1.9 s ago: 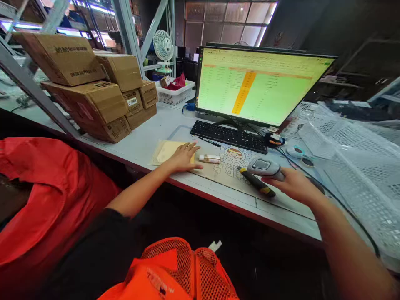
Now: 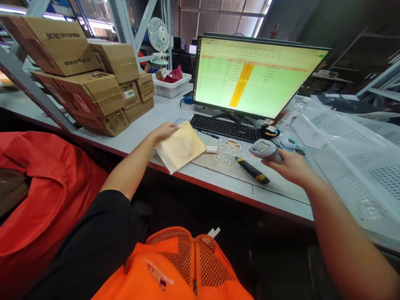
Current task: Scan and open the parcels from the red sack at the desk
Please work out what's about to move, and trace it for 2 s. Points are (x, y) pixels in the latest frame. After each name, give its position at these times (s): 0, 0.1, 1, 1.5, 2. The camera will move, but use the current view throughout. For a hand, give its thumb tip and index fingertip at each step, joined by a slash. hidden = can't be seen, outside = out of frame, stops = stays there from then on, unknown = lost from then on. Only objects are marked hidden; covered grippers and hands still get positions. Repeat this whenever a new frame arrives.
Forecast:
yellow padded envelope: (181, 147) (180, 149) (166, 144) stops
gray barcode scanner: (267, 151) (271, 152) (271, 166) stops
black computer mouse: (308, 172) (308, 172) (302, 172) (298, 169) (299, 172)
left hand: (181, 128)/(181, 134) (177, 133)/(176, 137) (207, 128)/(204, 123) (210, 131)/(206, 123) (209, 131)/(206, 124)
right hand: (263, 162)/(267, 158) (265, 161)/(269, 156) (298, 168)/(302, 165) (293, 167)/(297, 159) (293, 168)/(296, 165)

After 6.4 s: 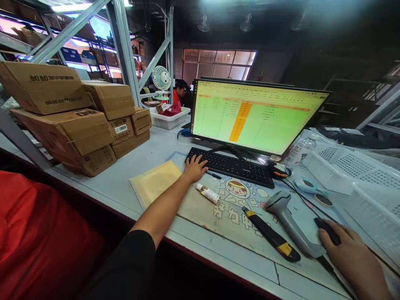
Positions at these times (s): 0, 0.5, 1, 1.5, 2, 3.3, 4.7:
right hand: (321, 225)/(323, 221) (320, 225)/(322, 217) (319, 226)/(318, 218) (322, 227)/(321, 219) (321, 227)/(319, 219) (321, 227)/(319, 219) (315, 228)/(312, 218)

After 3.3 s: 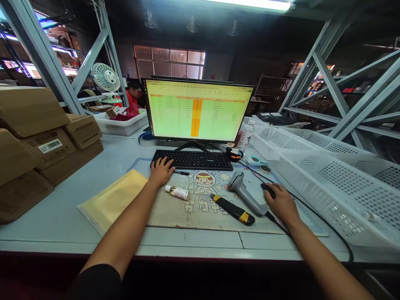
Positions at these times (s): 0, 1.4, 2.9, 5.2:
yellow padded envelope: (113, 201) (113, 201) (108, 214) hidden
small white tube: (177, 192) (177, 192) (304, 172) hidden
left hand: (173, 167)/(172, 160) (170, 160)/(171, 157) (112, 209)/(92, 207) unknown
right hand: (265, 189)/(264, 184) (262, 191)/(260, 185) (309, 160)/(304, 171) outside

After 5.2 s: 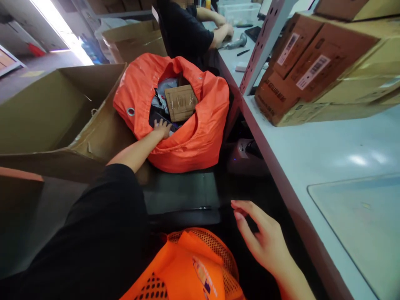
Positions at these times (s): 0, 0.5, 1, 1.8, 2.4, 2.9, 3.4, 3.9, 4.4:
dark gray plastic mailer bag: (160, 122) (218, 144) outside outside outside outside outside outside outside

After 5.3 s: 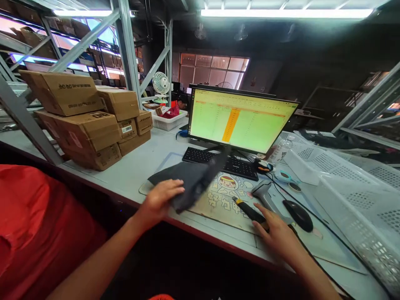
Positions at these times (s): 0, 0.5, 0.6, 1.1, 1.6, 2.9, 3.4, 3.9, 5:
dark gray plastic mailer bag: (191, 179) (205, 216) (202, 215) (208, 214) (210, 219) (203, 219) (204, 221) (202, 217) (191, 221)
black and yellow utility knife: (251, 213) (191, 180) (184, 182) (253, 200) hidden (248, 211) stops
left hand: (172, 199)/(177, 193) (194, 235)/(194, 225) (194, 236)/(194, 226) (194, 202)/(198, 196) (196, 200)/(196, 202) (195, 201)/(196, 203) (194, 204)/(194, 206) (194, 203)/(195, 203) (170, 240)/(166, 256)
right hand: (255, 221)/(253, 208) (197, 179)/(193, 177) (186, 179)/(182, 179) (259, 206)/(255, 198) (217, 192)/(213, 184) (202, 194)/(198, 189) (197, 201)/(199, 190) (202, 193)/(201, 193) (199, 170)/(202, 174)

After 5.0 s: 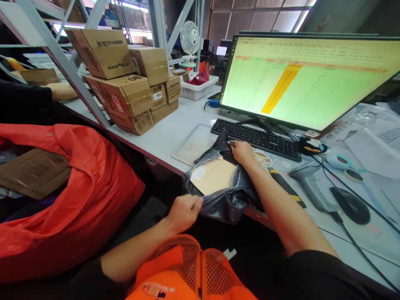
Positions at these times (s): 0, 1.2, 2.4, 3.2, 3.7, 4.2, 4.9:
dark gray plastic mailer bag: (220, 185) (230, 259) (225, 265) (238, 261) hidden hidden hidden
flat tan product package: (214, 176) (223, 250) (230, 262) (256, 285) (233, 166) stops
left hand: (202, 196)/(197, 207) (197, 218)/(200, 221) (219, 261)/(226, 228) (228, 289)/(260, 267) (210, 165)/(206, 154) (213, 159)/(213, 153) (212, 162)/(215, 155)

